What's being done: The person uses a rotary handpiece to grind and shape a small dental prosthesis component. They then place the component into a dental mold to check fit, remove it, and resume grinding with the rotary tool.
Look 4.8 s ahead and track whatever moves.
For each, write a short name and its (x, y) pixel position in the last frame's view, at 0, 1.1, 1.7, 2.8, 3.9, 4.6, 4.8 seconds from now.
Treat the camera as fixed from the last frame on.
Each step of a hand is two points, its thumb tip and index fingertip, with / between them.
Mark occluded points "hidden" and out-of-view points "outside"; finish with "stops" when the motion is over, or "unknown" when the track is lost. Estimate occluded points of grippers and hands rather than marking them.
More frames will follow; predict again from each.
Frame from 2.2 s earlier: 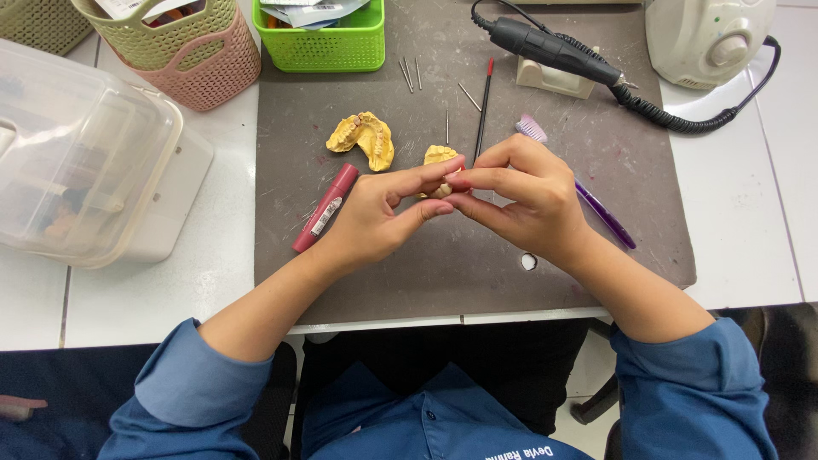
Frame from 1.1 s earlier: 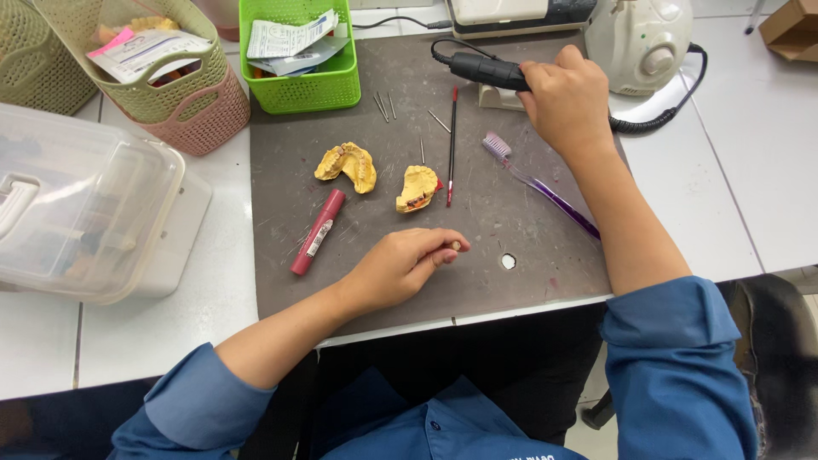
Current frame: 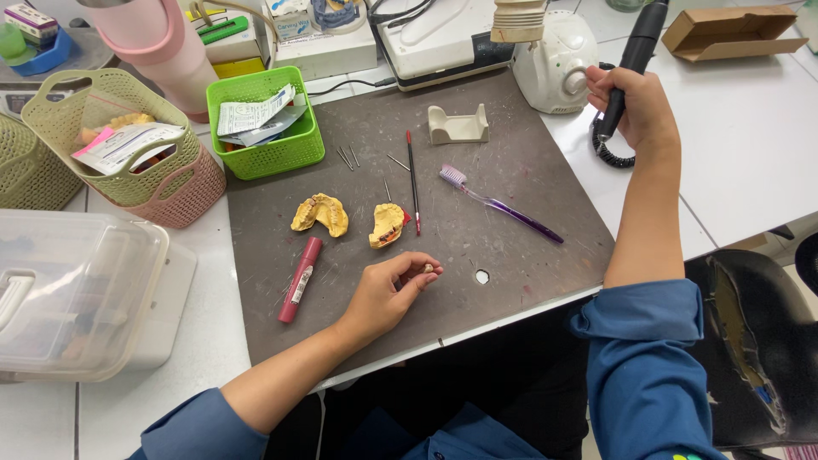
black rotary handpiece: (634, 61) (675, 56) (539, 320) (530, 341) stops
small ivory dental prosthesis: (428, 268) (430, 263) (434, 263) (440, 292) stops
left hand: (431, 278)/(435, 267) (430, 267)/(429, 262) (437, 269)/(441, 259) (442, 299)/(440, 289) stops
right hand: (597, 63)/(582, 63) (645, 37)/(634, 52) (476, 278)/(501, 270) (460, 309)/(473, 295) stops

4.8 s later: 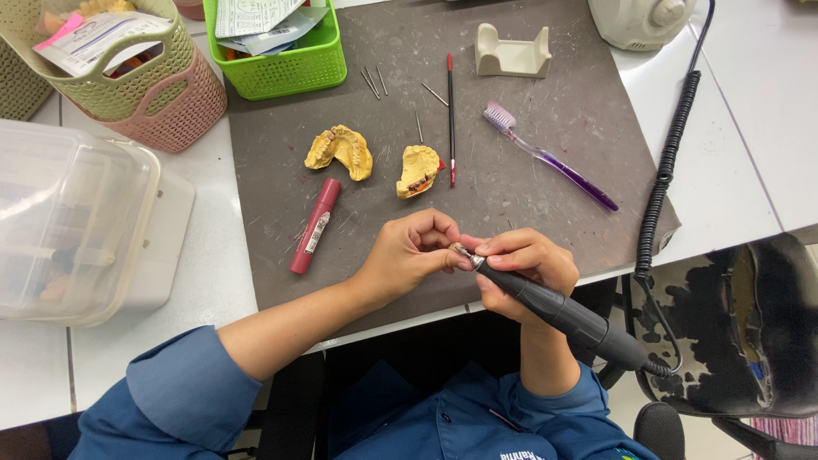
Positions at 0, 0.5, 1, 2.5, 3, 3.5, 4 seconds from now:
left hand: (461, 257)/(456, 244) (462, 259)/(457, 244) (463, 261)/(456, 245) (460, 246)/(468, 239) (458, 249)/(465, 242) (459, 247)/(474, 232) (460, 249)/(475, 242)
right hand: (479, 267)/(496, 257) (477, 270)/(497, 260) (479, 273)/(498, 263) (478, 266)/(500, 255) (477, 268)/(499, 257) (491, 268)/(514, 255) (482, 266)/(505, 255)

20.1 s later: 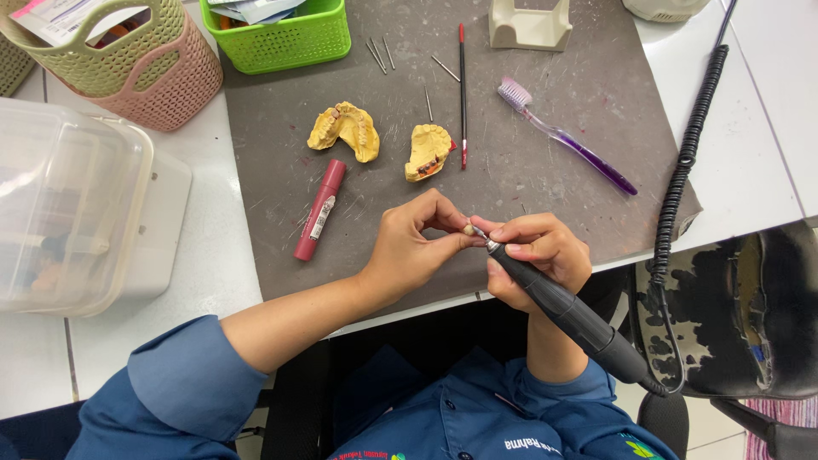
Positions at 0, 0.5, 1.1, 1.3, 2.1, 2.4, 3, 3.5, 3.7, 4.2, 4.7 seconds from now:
left hand: (475, 237)/(459, 228) (475, 235)/(463, 228) (473, 235)/(465, 225) (475, 236)/(468, 225) (469, 234)/(466, 223) (467, 231)/(464, 220) (466, 232)/(463, 220) (479, 243)/(454, 235) (479, 244)/(452, 210) (477, 242)/(448, 209) (474, 239)/(477, 202)
right hand: (488, 257)/(513, 248) (491, 255)/(515, 247) (493, 258)/(515, 250) (493, 256)/(516, 250) (490, 257)/(514, 248) (488, 255)/(513, 246) (489, 255)/(511, 246) (493, 256)/(517, 248) (495, 259)/(520, 248) (490, 264)/(513, 254) (513, 245)/(543, 235)

